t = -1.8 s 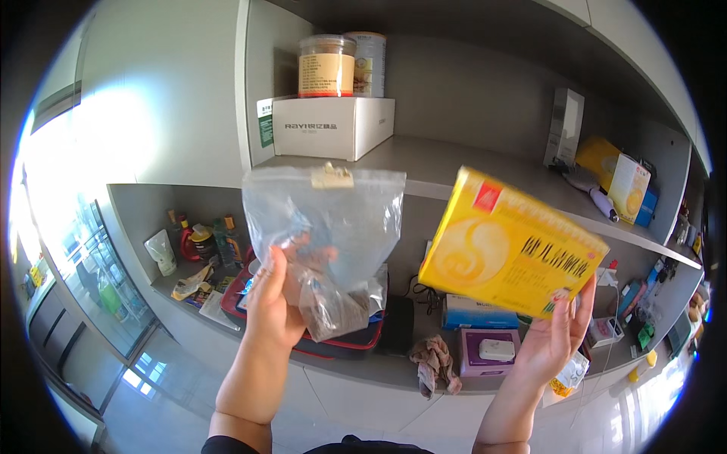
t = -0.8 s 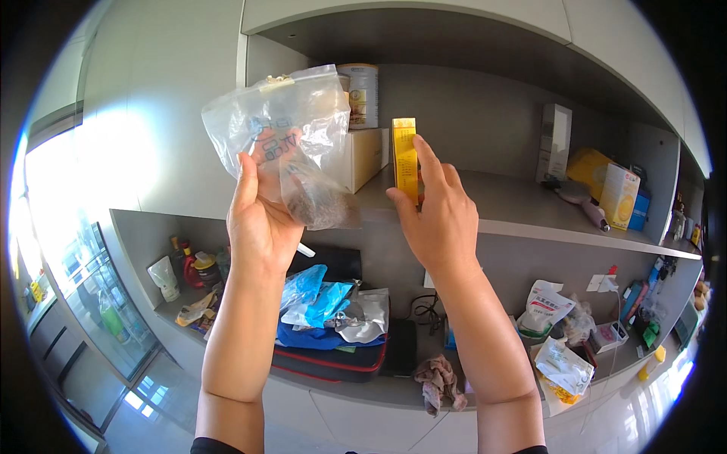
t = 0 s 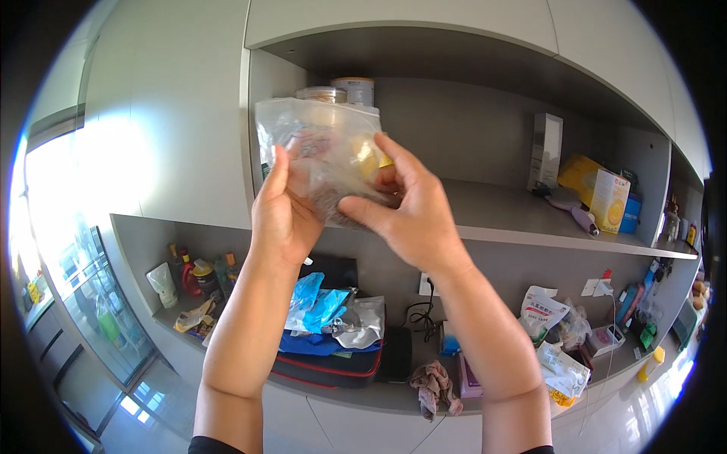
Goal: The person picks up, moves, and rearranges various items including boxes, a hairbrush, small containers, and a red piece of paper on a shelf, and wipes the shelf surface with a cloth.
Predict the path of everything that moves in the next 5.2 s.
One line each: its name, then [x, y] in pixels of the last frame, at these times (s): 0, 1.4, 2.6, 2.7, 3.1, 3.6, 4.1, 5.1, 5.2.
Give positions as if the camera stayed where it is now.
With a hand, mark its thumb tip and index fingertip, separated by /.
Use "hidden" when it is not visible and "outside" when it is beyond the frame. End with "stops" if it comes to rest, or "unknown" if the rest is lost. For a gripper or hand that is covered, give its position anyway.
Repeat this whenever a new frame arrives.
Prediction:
clear plastic zip bag: [323, 159] [388, 84] [292, 89] [292, 89] [291, 91] [287, 103] stops
clear jar with beige label: [321, 102] [336, 115] hidden hidden hidden [338, 118] stops
left hand: [271, 142]/[309, 131] [335, 132]/[313, 127] [305, 143]/[290, 114] [313, 136]/[293, 107] [290, 129]/[288, 105] [289, 141]/[293, 125] [363, 187]/[365, 167] [408, 397]/[402, 382] [413, 397]/[407, 384]
right hand: [345, 203]/[376, 145] [383, 108]/[396, 99] [319, 102]/[314, 72] [335, 81]/[328, 49] [321, 94]/[309, 79] [376, 181]/[394, 154] [370, 199]/[375, 166] [422, 404]/[432, 383] [431, 396]/[434, 384]

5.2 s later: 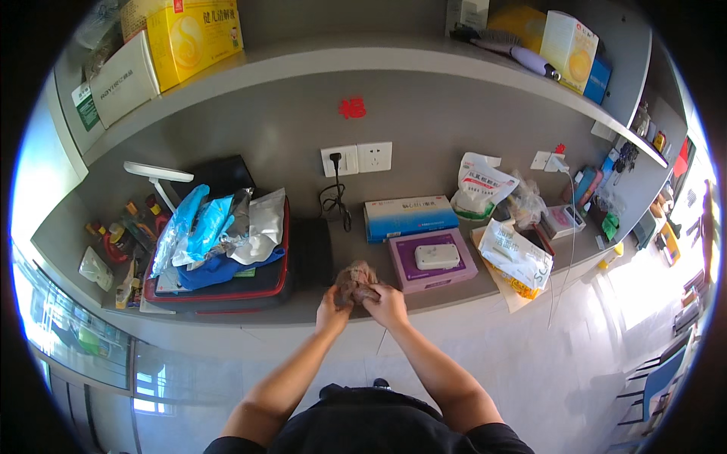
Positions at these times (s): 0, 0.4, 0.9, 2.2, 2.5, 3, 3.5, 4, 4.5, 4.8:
pink and gray cloth: [357, 283] [381, 188] outside [322, 41] [363, 47] [394, 38] [390, 55] [396, 39] [417, 183] [455, 53]
left hand: [349, 302]/[339, 286] [408, 247]/[358, 131] outside [292, 46]/[296, 43] [327, 40]/[331, 41] [371, 36]/[378, 40] [327, 50]/[362, 53] [348, 45]/[351, 49] [389, 199]/[396, 159] [429, 115]/[438, 45]
right hand: [367, 298]/[367, 284] [453, 234]/[430, 180] outside [342, 46]/[315, 42] [387, 39]/[361, 37] [424, 42]/[419, 48] [469, 73]/[451, 78] [455, 63]/[433, 62] [457, 214]/[442, 176] [494, 112]/[485, 70]

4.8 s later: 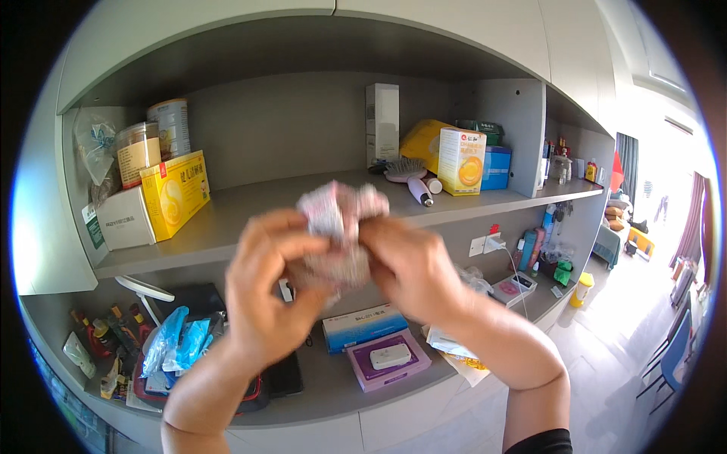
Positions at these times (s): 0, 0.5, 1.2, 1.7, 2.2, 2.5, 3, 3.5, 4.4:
pink and gray cloth: [338, 233] [306, 199] [312, 202] stops
purple hairbrush: [411, 178] [410, 181] [340, 137] [327, 148] [313, 147] [296, 147] [290, 150] [274, 151] [321, 293]
orange tube with white cap: [431, 183] hidden hidden [419, 182] [362, 141] [322, 152] [313, 159] [300, 155] [352, 347]
bunch of black cosmetic pens: [377, 169] [377, 169] [377, 169] [377, 169] [377, 169] [377, 169] [366, 188] [337, 180] [390, 380]
left hand: [324, 280]/[318, 245] [281, 200]/[275, 179] [359, 125]/[351, 159] [336, 141]/[337, 152] [327, 129]/[325, 148] [317, 137]/[318, 145] [311, 145]/[309, 150] [294, 140]/[298, 145] [351, 349]/[341, 311]
right hand: [375, 261]/[359, 239] [412, 176]/[424, 168] [369, 153]/[369, 130] [427, 185]/[430, 178] [375, 137]/[377, 132] [352, 139]/[345, 139] [398, 179]/[398, 178] [328, 204]/[343, 190] [379, 339]/[371, 343]

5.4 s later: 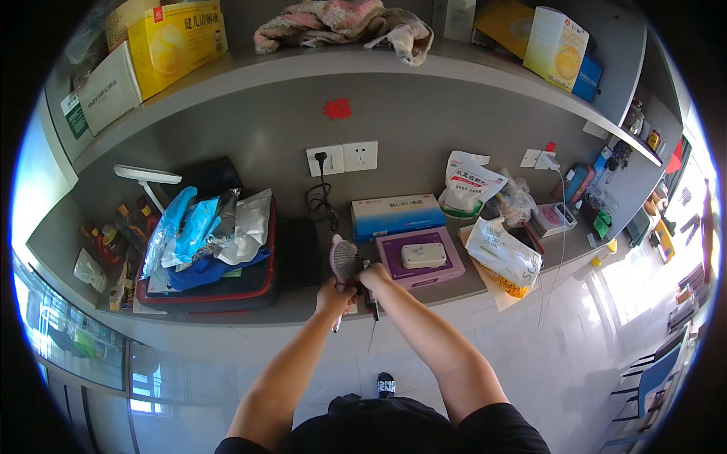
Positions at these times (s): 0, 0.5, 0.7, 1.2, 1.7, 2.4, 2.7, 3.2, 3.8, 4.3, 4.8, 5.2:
pink and gray cloth: [344, 28] [344, 28] [344, 28] [344, 28] [344, 28] [344, 28] [344, 28] [344, 28] [388, 33] [367, 13] [377, 25] [377, 25]
purple hairbrush: [343, 270] [340, 260] [343, 264] [381, 273] [393, 283] [386, 241] [394, 217] [397, 219] stops
left hand: [355, 290]/[348, 285] [351, 284]/[347, 280] [354, 292]/[352, 286] [378, 297]/[373, 288] [388, 314]/[393, 311] [385, 260]/[380, 249] [390, 236]/[384, 222] [431, 195]/[440, 182] [374, 46]/[368, 37] [399, 5]/outside outside outside
right hand: [354, 276]/[359, 274] [372, 256]/[374, 244] [377, 260]/[374, 254] [381, 303]/[379, 290] [409, 308]/[398, 303] [439, 290]/[436, 276] [424, 287]/[421, 274] [456, 190]/[452, 171] outside outside outside outside

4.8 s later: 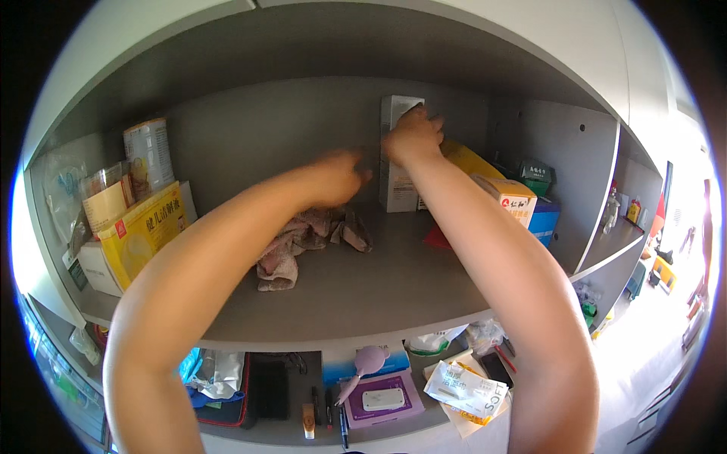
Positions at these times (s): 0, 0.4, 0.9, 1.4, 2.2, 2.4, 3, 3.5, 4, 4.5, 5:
tall silver box: [401, 154] [397, 154] [387, 164] [410, 320] [423, 408] [438, 399] [446, 388] [431, 371] [431, 372] [440, 392] [440, 392]
white and orange carton: [509, 204] [509, 204] [509, 204] [509, 204] [509, 204] [509, 204] [509, 204] [509, 204] [509, 204] [488, 218] [504, 271]
left hand: [369, 175]/[361, 157] [364, 170]/[348, 152] [411, 181]/[382, 172] [424, 358]/[398, 276] [418, 440]/[407, 408] [429, 425]/[419, 398] [437, 416]/[423, 385] [418, 416]/[410, 389] [423, 401]/[417, 373] [471, 299]/[474, 256] [485, 335]/[462, 254]
right hand: [391, 128]/[424, 112] [377, 132]/[421, 103] [367, 96]/[391, 97] [439, 275]/[441, 200] [413, 435]/[429, 411] [429, 421]/[442, 401] [438, 405]/[455, 379] [420, 385]/[443, 365] [421, 374]/[452, 352] [502, 235]/[544, 202] [511, 294]/[559, 241]

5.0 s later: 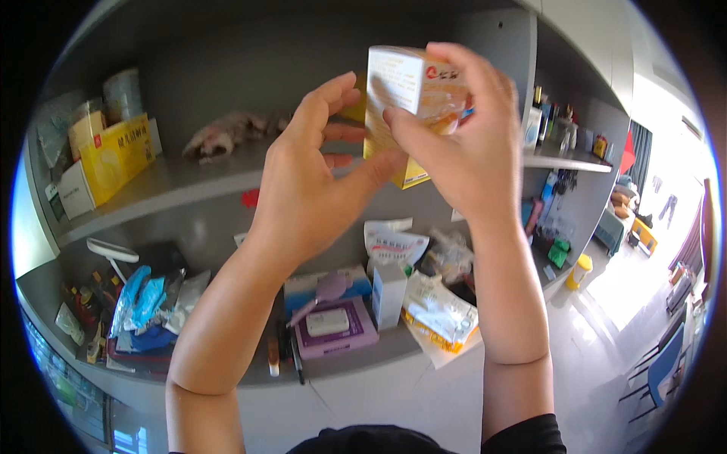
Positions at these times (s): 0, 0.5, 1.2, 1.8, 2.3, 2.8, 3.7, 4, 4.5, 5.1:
white and orange carton: [413, 116] [371, 306] [349, 309] stops
flat yellow pouch: [353, 102] [353, 102] [353, 102] [389, 88] [335, 58] [334, 148] [363, 354] [322, 357] [293, 354] [306, 356]
left hand: [392, 161]/[352, 83] [368, 331]/[348, 295] [349, 320]/[337, 296] [391, 108]/[378, 98] [320, 72]/[315, 72] [276, 250]/[269, 242] [339, 367]/[344, 360] [317, 373]/[319, 365] [296, 371]/[291, 362] [310, 373]/[303, 363]
right hand: [409, 115]/[440, 56] [364, 324]/[376, 294] [362, 320]/[362, 291] [433, 113]/[434, 94] [417, 100]/[416, 86] [443, 176]/[413, 152] [370, 365]/[367, 351] [346, 367]/[347, 352] [324, 362]/[323, 354] [347, 347]/[341, 351]

